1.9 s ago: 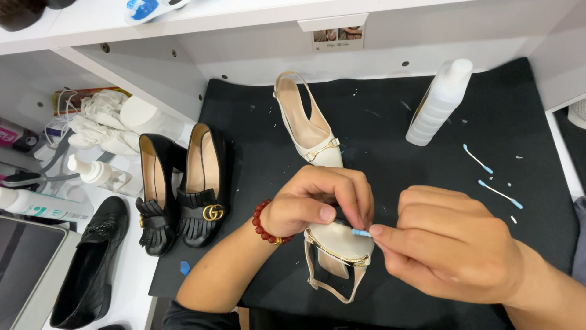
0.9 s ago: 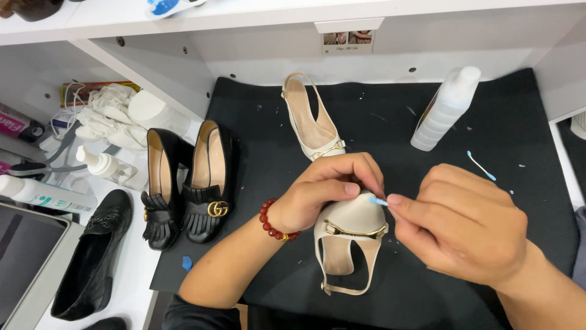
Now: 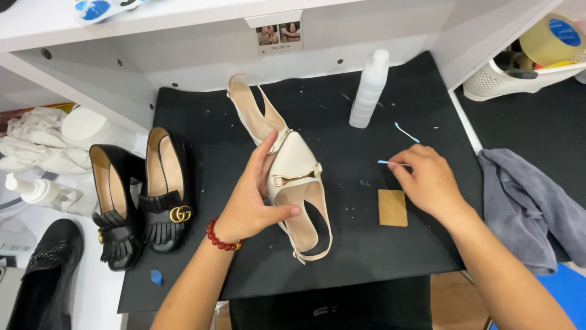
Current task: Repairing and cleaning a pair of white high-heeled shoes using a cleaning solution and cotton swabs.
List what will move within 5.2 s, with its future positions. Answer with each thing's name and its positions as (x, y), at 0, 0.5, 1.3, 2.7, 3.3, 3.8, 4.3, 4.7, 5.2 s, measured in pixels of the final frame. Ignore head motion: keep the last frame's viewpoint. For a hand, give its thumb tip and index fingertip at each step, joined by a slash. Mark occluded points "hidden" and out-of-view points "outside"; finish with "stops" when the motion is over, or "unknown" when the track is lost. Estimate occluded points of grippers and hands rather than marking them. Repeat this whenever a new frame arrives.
white slingback high-heeled shoe: (299, 191) (280, 198) (293, 191) (299, 286) (296, 291) (292, 302) (287, 313) (285, 314) (287, 310)
blue-tipped cotton swab: (395, 163) (381, 181) stops
gray cloth: (531, 206) (559, 216) (485, 274) (327, 284) (327, 274) (320, 278) (313, 285) (304, 281) (309, 279)
left hand: (300, 210)/(282, 134) (276, 190)/(274, 169) (306, 217)/(288, 163) (294, 314)/(282, 258) (297, 313)/(292, 258) (282, 327)/(299, 272) (268, 329)/(307, 280) (262, 321)/(307, 292) (270, 319)/(304, 273)
right hand: (391, 162)/(392, 161) (480, 168)/(495, 154) (557, 223)/(535, 227) (331, 259)/(333, 259) (326, 248)/(323, 233) (315, 254)/(317, 242) (308, 268)/(310, 256) (308, 273)/(309, 263) (312, 269)/(311, 258)

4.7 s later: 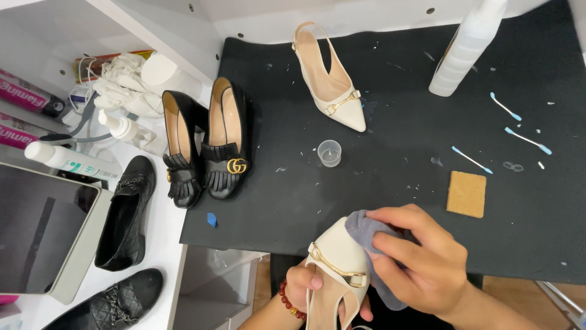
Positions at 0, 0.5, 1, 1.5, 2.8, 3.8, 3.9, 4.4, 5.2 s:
white slingback high-heeled shoe: (337, 277) (342, 274) (336, 246) (346, 253) (340, 279) (350, 271) (346, 266) (355, 258) (353, 253)
gray cloth: (375, 252) (380, 251) (363, 241) (382, 251) (389, 273) (389, 258) (382, 265) (382, 267) (382, 274)
left hand: (314, 278)/(363, 262) (324, 279)/(364, 243) (356, 273)/(337, 212) (351, 273)/(338, 219) (309, 267)/(367, 260) (313, 265)/(353, 233) (313, 263)/(347, 227) (340, 272)/(342, 227) (343, 269)/(341, 226)
right hand: (376, 245)/(380, 234) (380, 241)/(382, 229) (376, 240)/(375, 231) (385, 233)/(383, 221) (383, 249)/(390, 238) (382, 234)/(389, 219) (380, 237)/(386, 222) (379, 236)/(379, 222) (377, 243)/(374, 230)

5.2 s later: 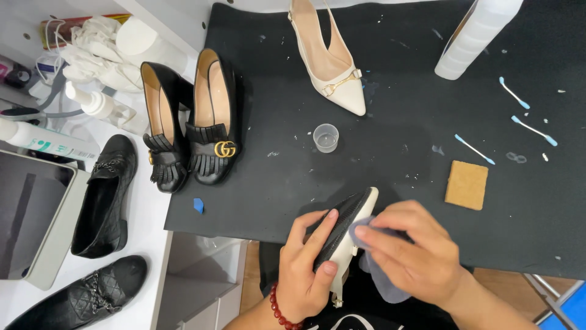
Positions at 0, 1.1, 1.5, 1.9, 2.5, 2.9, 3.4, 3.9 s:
white slingback high-heeled shoe: (345, 242) (347, 279) (349, 282) (348, 283) (348, 283) (350, 283) (348, 285) (340, 288)
gray cloth: (375, 266) (390, 286) (386, 288) (379, 280) (363, 267) (377, 280) (373, 281) (382, 295)
left hand: (334, 260)/(333, 213) (323, 275)/(354, 233) (330, 279)/(359, 236) (333, 280)/(358, 234) (337, 281)/(355, 231) (336, 283)/(354, 232) (334, 285)/(355, 236) (318, 258)/(356, 246)
right hand: (371, 232)/(368, 220) (373, 258)/(373, 238) (368, 262)/(374, 247) (366, 261)/(370, 248) (367, 263)/(368, 250) (370, 260)/(372, 247) (369, 264)/(373, 252) (364, 267)/(363, 250)

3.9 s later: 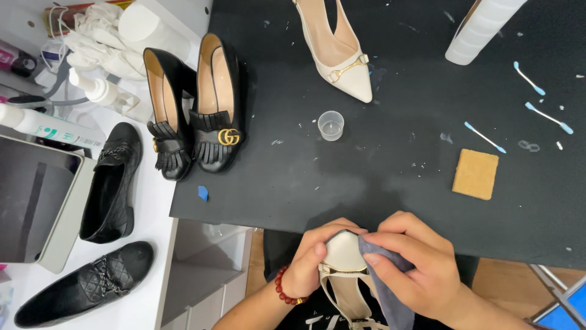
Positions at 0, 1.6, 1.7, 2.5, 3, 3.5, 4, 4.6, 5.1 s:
white slingback high-heeled shoe: (346, 275) (279, 297) (282, 297) (334, 156) (346, 131) (358, 130) (352, 127) (339, 136) (344, 135)
blue-tipped cotton swab: (484, 138) (484, 138) (484, 138) (478, 132) (462, 120) (471, 114) (475, 104) (389, 88) (377, 89)
gray cloth: (389, 282) hidden hidden outside outside outside outside hidden hidden
left hand: (324, 246)/(362, 235) (249, 232)/(288, 261) (262, 240)/(290, 267) (282, 86)/(338, 80) (318, 94)/(348, 61) (327, 117)/(343, 63) (336, 143)/(334, 69) (323, 169)/(330, 86) (325, 164)/(330, 85)
right hand: (371, 255)/(370, 238) (530, 154)/(536, 143) (514, 157)/(521, 145) (488, 141)/(486, 130) (461, 133)/(463, 124) (472, 117)/(470, 114) (468, 124)/(467, 116) (404, 86)/(408, 68) (387, 93)/(390, 74)

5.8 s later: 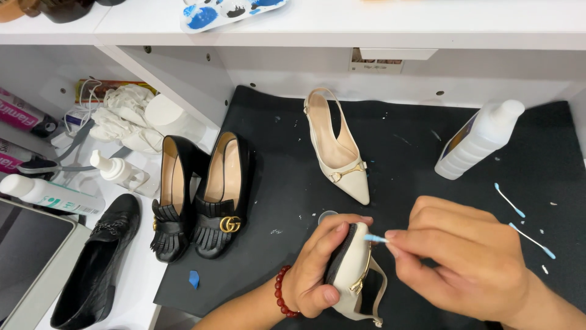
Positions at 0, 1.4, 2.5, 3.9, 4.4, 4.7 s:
left hand: (332, 291)/(344, 225) (340, 298)/(347, 223) (348, 318)/(348, 231) (352, 311)/(348, 226) (347, 312)/(350, 231) (321, 289)/(351, 219)
right hand: (388, 244)/(393, 233) (384, 247)/(388, 236) (390, 246)/(392, 229) (389, 251)/(390, 235) (400, 236)/(400, 224) (397, 234)/(399, 224)

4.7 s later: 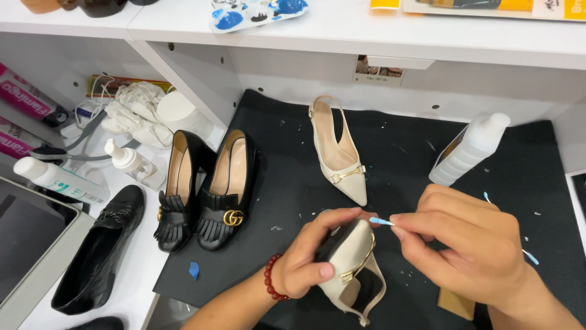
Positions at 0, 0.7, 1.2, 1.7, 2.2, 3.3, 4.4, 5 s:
white slingback high-heeled shoe: (352, 266) (393, 269) (387, 264) (385, 260) (386, 264) (385, 266) (385, 277) (385, 280)
blue-tipped cotton swab: (388, 223) (448, 232) (435, 231) (432, 225) (435, 226) (436, 236) (429, 255) (425, 255)
left hand: (327, 272)/(356, 212) (403, 203)/(432, 239) (400, 203)/(428, 229) (398, 198)/(426, 224) (394, 207)/(419, 235) (393, 211)/(416, 238) (391, 233)/(415, 256) (387, 237)/(410, 260)
right hand: (397, 225)/(399, 215) (462, 235)/(467, 226) (442, 237)/(443, 228) (440, 232)/(444, 222) (432, 233)/(446, 225) (441, 242)/(446, 232) (434, 255)/(440, 248) (432, 255)/(439, 250)

